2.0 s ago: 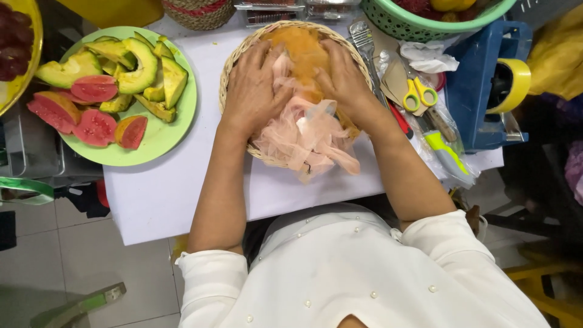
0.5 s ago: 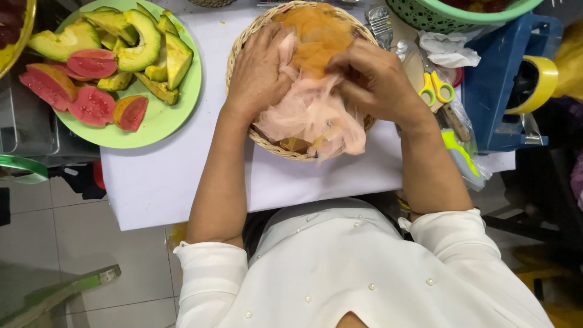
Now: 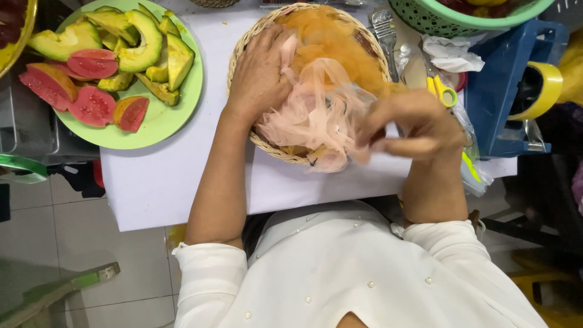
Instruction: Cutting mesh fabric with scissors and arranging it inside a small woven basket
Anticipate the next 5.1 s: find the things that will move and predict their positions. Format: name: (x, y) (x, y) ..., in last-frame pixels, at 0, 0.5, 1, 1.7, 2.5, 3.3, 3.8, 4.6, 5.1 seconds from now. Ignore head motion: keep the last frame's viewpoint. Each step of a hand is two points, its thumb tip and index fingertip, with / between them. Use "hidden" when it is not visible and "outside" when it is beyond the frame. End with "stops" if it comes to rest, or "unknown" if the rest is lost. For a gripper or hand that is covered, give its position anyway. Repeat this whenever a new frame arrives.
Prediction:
pink mesh fabric: (314, 114) (302, 100) (301, 98) (302, 108) (300, 111) (301, 116) (309, 119) (304, 123) (308, 120)
left hand: (291, 72)/(289, 31) (295, 70)/(287, 31) (294, 68)/(287, 29) (298, 63)/(289, 30) (301, 63)/(292, 29) (298, 66)/(289, 26) (294, 70)/(288, 27) (301, 64)/(293, 31) (297, 64)/(291, 27)
right hand: (364, 142)/(359, 136) (331, 114)/(331, 102) (328, 123)/(327, 89) (328, 127)/(328, 121) (338, 132)/(330, 124) (324, 127)/(329, 135) (366, 118)/(366, 100) (332, 119)/(328, 113) (333, 87)/(335, 50)

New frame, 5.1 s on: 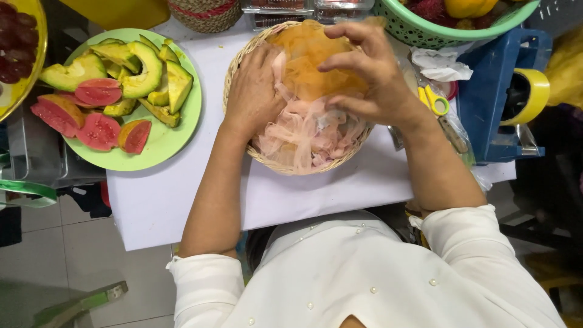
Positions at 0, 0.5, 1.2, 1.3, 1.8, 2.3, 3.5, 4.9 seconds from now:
pink mesh fabric: (302, 134) (297, 134) (302, 131) (301, 131) (301, 131) (289, 136) (300, 135) (304, 134)
orange mesh fabric: (314, 62) (310, 64) (308, 61) (305, 60) (301, 67) (313, 70) (298, 68) (306, 63)
left hand: (290, 82)/(282, 48) (283, 82)/(281, 31) (296, 110)/(285, 47) (297, 107)/(284, 46) (291, 103)/(279, 41) (291, 95)/(283, 43) (287, 99)/(281, 42) (296, 101)/(291, 49)
right hand: (322, 104)/(322, 69) (305, 124)/(295, 69) (314, 100)/(301, 47) (303, 92)/(296, 39) (288, 87)/(286, 40) (318, 126)/(274, 72) (295, 89)/(293, 35) (314, 69)/(319, 40)

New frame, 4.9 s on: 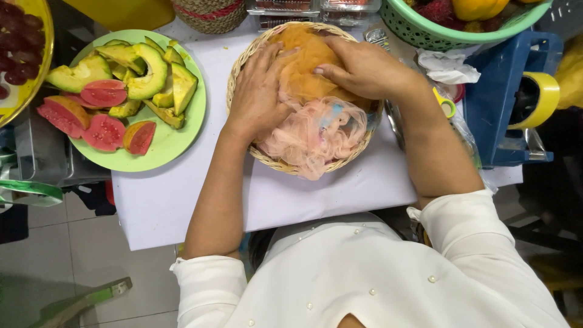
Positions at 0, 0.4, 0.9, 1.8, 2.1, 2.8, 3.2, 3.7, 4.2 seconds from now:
pink mesh fabric: (308, 135) (307, 134) (307, 134) (302, 133) (300, 133) (303, 132) (301, 127) (299, 121) (294, 122)
left hand: (301, 102)/(297, 50) (298, 99)/(296, 49) (300, 100)/(295, 48) (305, 96)/(295, 48) (304, 96)/(294, 48) (298, 92)/(292, 46) stops
right hand: (319, 69)/(324, 40) (344, 67)/(358, 53) (326, 71)/(329, 46) (348, 147)/(360, 145) (332, 161)/(332, 156) (348, 169)/(333, 156) (310, 187)/(306, 173) (286, 192)/(290, 155) (288, 174)/(280, 153)

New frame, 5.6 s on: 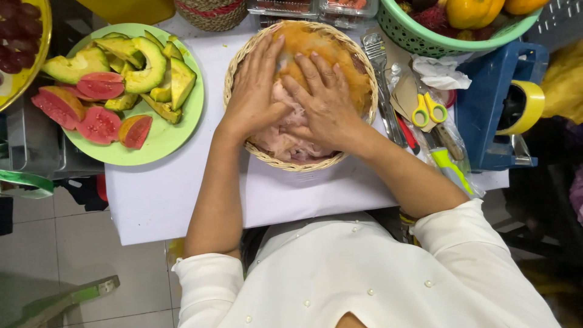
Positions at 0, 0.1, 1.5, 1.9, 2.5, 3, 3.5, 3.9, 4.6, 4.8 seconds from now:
pink mesh fabric: (290, 130) (290, 130) (297, 137) (306, 130) (308, 129) (306, 133) (302, 139) (301, 138) (306, 133) (306, 133)
orange mesh fabric: (319, 62) (319, 62) (319, 61) (310, 63) (307, 68) (302, 70) (306, 73) (308, 71) stops
left hand: (283, 107)/(283, 40) (285, 106)/(280, 47) (321, 89)/(290, 41) (325, 112)/(289, 47) (321, 106)/(279, 46) (312, 104)/(276, 50) (306, 112)/(278, 54) (308, 106)/(279, 50) (301, 104)/(280, 52) (301, 104)/(281, 52)
right hand: (281, 129)/(286, 76) (281, 130)/(289, 79) (280, 132)/(286, 69) (320, 62)/(315, 36) (297, 72)/(277, 45) (284, 74)/(270, 42) (288, 109)/(282, 52) (289, 127)/(285, 54) (335, 51)/(332, 46) (338, 61)/(329, 53)

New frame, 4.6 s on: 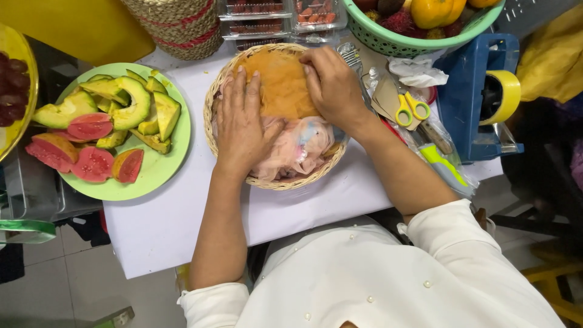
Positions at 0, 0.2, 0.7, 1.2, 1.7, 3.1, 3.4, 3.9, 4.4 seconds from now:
left hand: (283, 121)/(256, 75) (283, 121)/(256, 75) (284, 122)/(261, 72) (280, 121)/(262, 77) (274, 116)/(262, 75) stops
right hand: (307, 68)/(303, 63) (312, 75)/(303, 70) (309, 81)/(299, 70) (275, 107)/(269, 71) (281, 108)/(268, 70) (249, 101)/(244, 68) (250, 102)/(248, 83) (256, 98)/(247, 65) (256, 98)/(247, 64)

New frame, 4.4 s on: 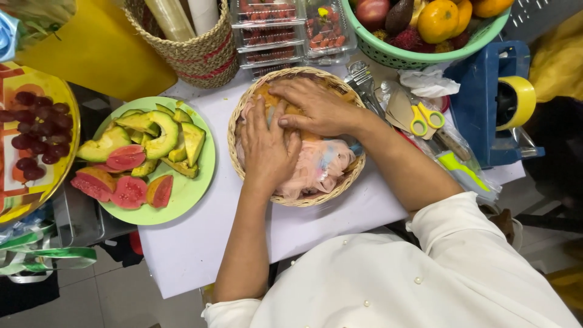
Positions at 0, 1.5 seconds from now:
orange mesh fabric: (305, 108) (317, 106)
right hand: (278, 122)/(267, 90) (342, 35)/(360, 33)

